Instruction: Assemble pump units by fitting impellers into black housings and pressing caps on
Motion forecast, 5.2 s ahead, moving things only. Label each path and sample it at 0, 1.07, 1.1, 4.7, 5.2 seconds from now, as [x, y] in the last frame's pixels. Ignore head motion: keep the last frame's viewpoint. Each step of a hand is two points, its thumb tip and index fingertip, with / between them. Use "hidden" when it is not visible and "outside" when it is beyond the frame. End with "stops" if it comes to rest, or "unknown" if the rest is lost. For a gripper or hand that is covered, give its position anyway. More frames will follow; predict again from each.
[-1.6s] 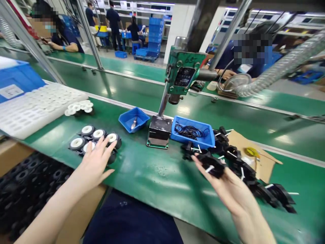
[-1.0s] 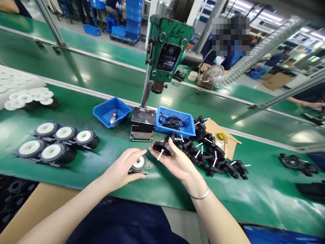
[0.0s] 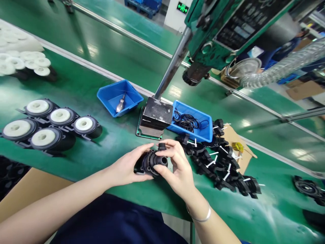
black pump cap with white shaft: [159, 160] [154, 164] [155, 165] [178, 92] [155, 147]
black housing with white impeller: [146, 164] [143, 168] [143, 168] [171, 105] [154, 153]
left hand: [151, 177]/[154, 145] [150, 175]/[157, 160] [150, 175]/[157, 160] [175, 116]/[172, 94] [157, 147]/[165, 129]
right hand: [154, 165]/[156, 156] [149, 167]/[158, 163] [148, 168]/[158, 163] unknown

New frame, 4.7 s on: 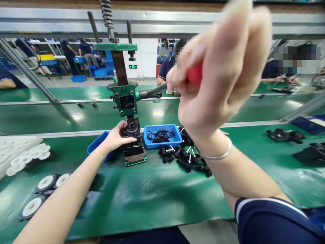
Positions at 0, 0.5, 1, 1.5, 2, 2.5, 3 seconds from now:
black pump cap with white shaft: [133, 127] [129, 165] [137, 174] [143, 183] stops
black housing with white impeller: [132, 135] [129, 169] [134, 180] [138, 190] stops
press lever with red grip: [170, 85] [148, 73] stops
left hand: [136, 140]/[131, 128] [131, 165]/[129, 151] unknown

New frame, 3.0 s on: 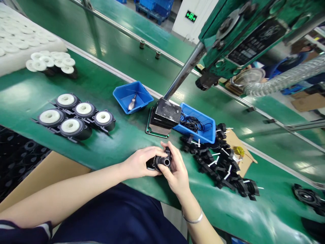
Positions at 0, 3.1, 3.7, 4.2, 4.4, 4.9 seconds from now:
black pump cap with white shaft: [252, 189] outside [164, 158] [170, 158] [165, 160] [161, 162]
left hand: [161, 172]/[167, 157] [181, 98]/[179, 73] unknown
right hand: [160, 164]/[169, 143] [316, 217]/[317, 217] [175, 152]/[177, 154] [185, 153]/[182, 155] [183, 156]/[178, 158] [178, 158]/[175, 159]

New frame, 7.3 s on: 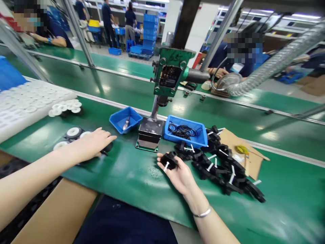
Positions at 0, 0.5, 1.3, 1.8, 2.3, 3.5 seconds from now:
black pump cap with white shaft: [169, 161] [168, 161] [150, 159] [148, 167] stops
black housing with white impeller: [105, 144] [142, 170] [144, 170] [140, 170] [139, 172] [138, 172]
left hand: [97, 151]/[114, 138] [147, 180]/[153, 157] [148, 183]/[146, 150] [148, 183]/[149, 153] [148, 183]/[150, 156] [146, 183]/[149, 167]
right hand: [171, 154]/[165, 154] [176, 153]/[170, 158] [150, 157]/[149, 154] [145, 174]/[146, 163] [146, 174]/[151, 166] [142, 175]/[150, 166]

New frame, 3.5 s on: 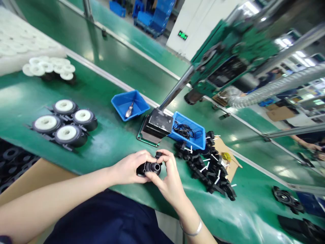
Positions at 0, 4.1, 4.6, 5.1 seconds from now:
black pump cap with white shaft: [154, 167] [176, 110] [141, 149] [147, 160]
black housing with white impeller: [143, 169] [170, 119] [141, 154] [142, 164]
left hand: [149, 180]/[156, 165] [173, 125]/[173, 108] [141, 153]/[150, 142] unknown

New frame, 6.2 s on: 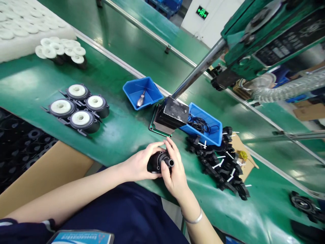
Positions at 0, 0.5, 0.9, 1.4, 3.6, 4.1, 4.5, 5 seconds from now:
black pump cap with white shaft: [243, 191] [243, 191] [243, 191] [243, 191] [243, 191] [226, 180] [210, 170] [187, 155]
black housing with white impeller: [83, 121] [83, 121] [83, 121] [83, 121] [83, 121] [83, 121] [87, 124] [140, 156]
left hand: [162, 175]/[165, 143] [160, 175]/[163, 153] stops
right hand: [161, 162]/[165, 142] [161, 162]/[164, 142] [160, 163]/[163, 145] [160, 164]/[162, 146] [286, 217]/[292, 211] unknown

